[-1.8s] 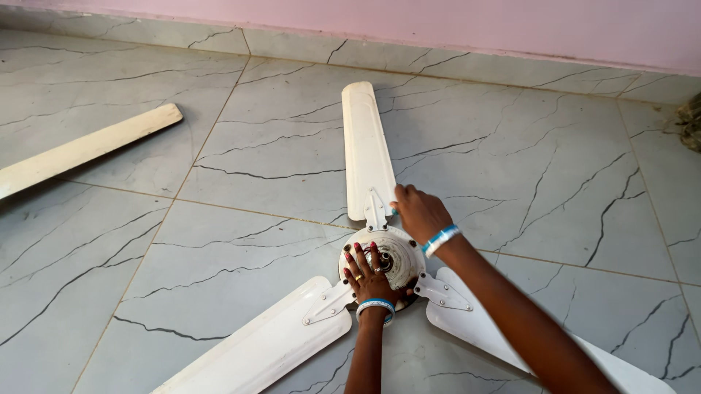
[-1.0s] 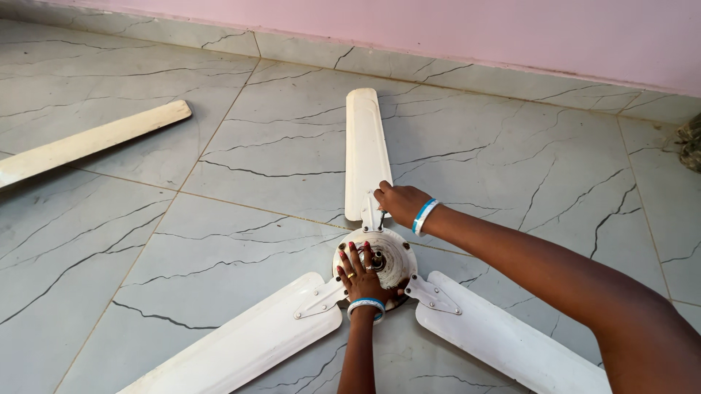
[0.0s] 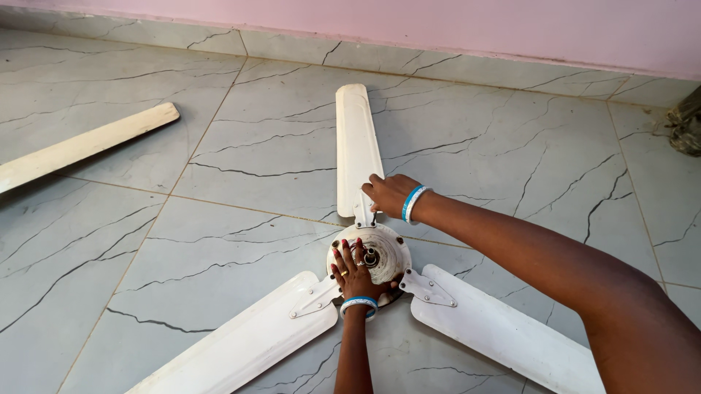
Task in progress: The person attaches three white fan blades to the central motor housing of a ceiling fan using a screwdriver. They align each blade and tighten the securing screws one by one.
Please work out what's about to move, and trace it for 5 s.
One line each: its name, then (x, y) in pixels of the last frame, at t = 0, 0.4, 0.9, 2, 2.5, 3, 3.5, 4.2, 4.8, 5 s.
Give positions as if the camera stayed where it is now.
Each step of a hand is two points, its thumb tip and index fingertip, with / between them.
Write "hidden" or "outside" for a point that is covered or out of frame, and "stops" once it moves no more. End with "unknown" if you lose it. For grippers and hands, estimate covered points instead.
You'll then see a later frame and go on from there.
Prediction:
small teal-handled screwdriver: (375, 213) (374, 210) (377, 209) (374, 211) (372, 213) (364, 207) (363, 209) (361, 214) (356, 223) (351, 224)
left hand: (399, 286)/(356, 237) (399, 285)/(355, 239) (400, 284)/(355, 240) (399, 285)/(355, 239) (398, 285)/(356, 238) (399, 283)/(357, 239) (399, 285)/(356, 238) (400, 285)/(357, 239) (396, 283)/(360, 257) (396, 287)/(360, 259)
right hand: (378, 209)/(377, 193) (376, 202)/(371, 204) (384, 199)/(378, 204) (381, 208)/(366, 194) (369, 207)/(366, 195) (355, 196)/(368, 192) (362, 202)/(365, 197) (357, 208)/(356, 196) (346, 205)/(345, 194) (341, 203)/(347, 196)

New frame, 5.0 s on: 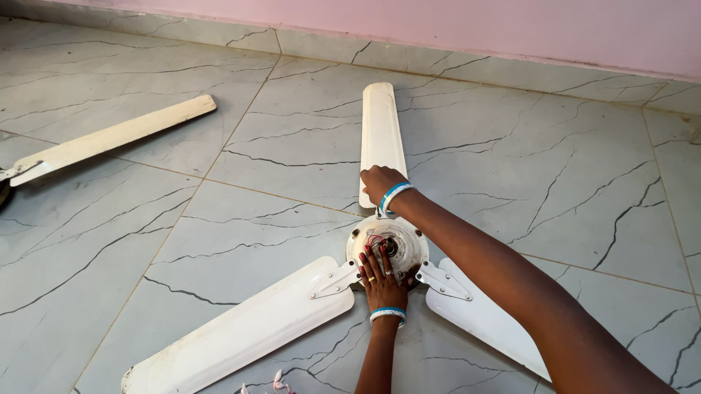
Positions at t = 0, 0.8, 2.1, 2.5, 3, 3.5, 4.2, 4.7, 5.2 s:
small teal-handled screwdriver: (372, 212) (352, 215) hidden hidden (345, 232) (346, 243) (348, 252) (347, 259) (348, 259)
left hand: (412, 278)/(379, 248) (412, 279)/(380, 249) (414, 279)/(380, 248) (412, 280)/(379, 249) (405, 275)/(380, 251) (407, 287)/(383, 256) (405, 292)/(386, 259) stops
right hand: (365, 191)/(370, 185) (343, 204)/(353, 204) (352, 220)/(342, 216) (343, 226)/(340, 207) (337, 222)/(342, 218) (337, 231)/(345, 229) (350, 235)/(332, 228) (341, 246)/(336, 239) (338, 250)/(339, 237)

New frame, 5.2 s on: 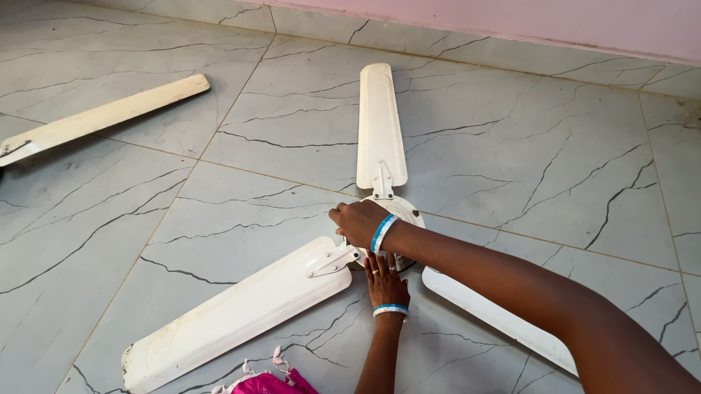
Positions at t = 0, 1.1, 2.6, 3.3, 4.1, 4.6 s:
small teal-handled screwdriver: (349, 243) (355, 251) (431, 242) (430, 247) stops
left hand: (406, 280)/(388, 248) (407, 281)/(389, 255) (421, 299)/(387, 243) stops
right hand: (339, 234)/(340, 221) (348, 244)/(351, 232) (440, 237)/(429, 237) (427, 246)/(448, 237) (427, 255)/(440, 242) (437, 248)/(432, 237)

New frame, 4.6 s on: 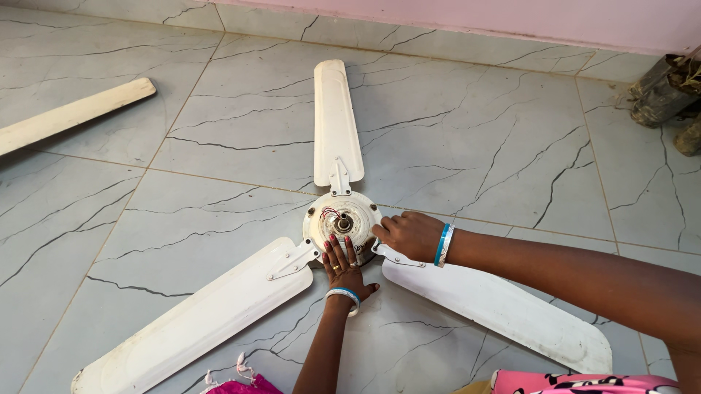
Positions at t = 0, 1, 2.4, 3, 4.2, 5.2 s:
right hand: (390, 241)/(385, 231) (398, 236)/(384, 233) (395, 228)/(375, 230) (402, 231)/(385, 232) (399, 221)/(380, 216) (389, 235)/(388, 222)

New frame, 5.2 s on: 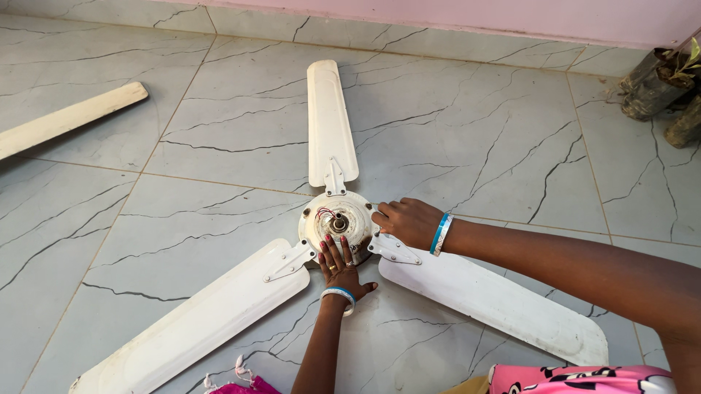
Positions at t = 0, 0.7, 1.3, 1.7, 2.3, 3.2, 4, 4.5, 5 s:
small teal-handled screwdriver: (380, 230) (379, 232) (379, 232) (380, 232) (380, 233) (378, 233) (379, 232) (381, 198) (378, 194)
left hand: (378, 288)/(341, 238) (378, 288)/(341, 238) (384, 273)/(341, 237) (380, 270)/(341, 236) (382, 277)/(339, 238) (379, 284)/(346, 239) stops
right hand: (383, 234)/(382, 221) (399, 230)/(379, 228) (393, 231)/(380, 223) (383, 239)/(391, 223) (381, 242)/(391, 223) (387, 242)/(385, 229) (393, 238)/(387, 228) (391, 198)/(386, 189) (389, 194)/(383, 184)

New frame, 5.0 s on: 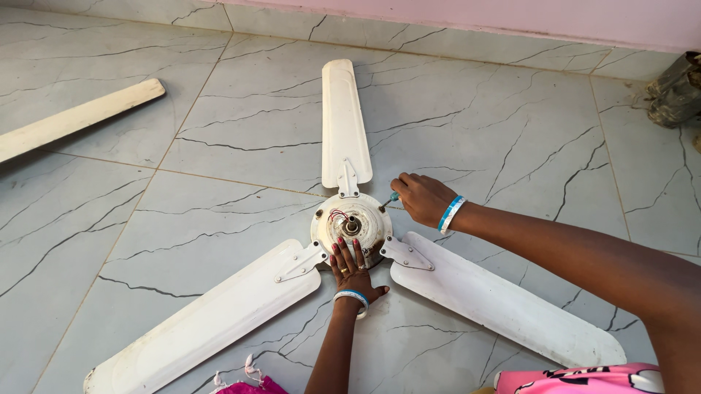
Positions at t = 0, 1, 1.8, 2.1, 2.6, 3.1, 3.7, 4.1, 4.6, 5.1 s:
small teal-handled screwdriver: (392, 198) (390, 201) (361, 176) (360, 174) (361, 180) (359, 181) (360, 177) (360, 180) stops
right hand: (403, 198)/(397, 188) (411, 197)/(395, 198) (368, 172)/(362, 168) (366, 170)/(362, 166) (361, 170)/(364, 167) (358, 176)/(360, 166) (369, 168)/(361, 174) (362, 172)/(361, 164) (365, 171)/(354, 173) (361, 171)/(353, 169)

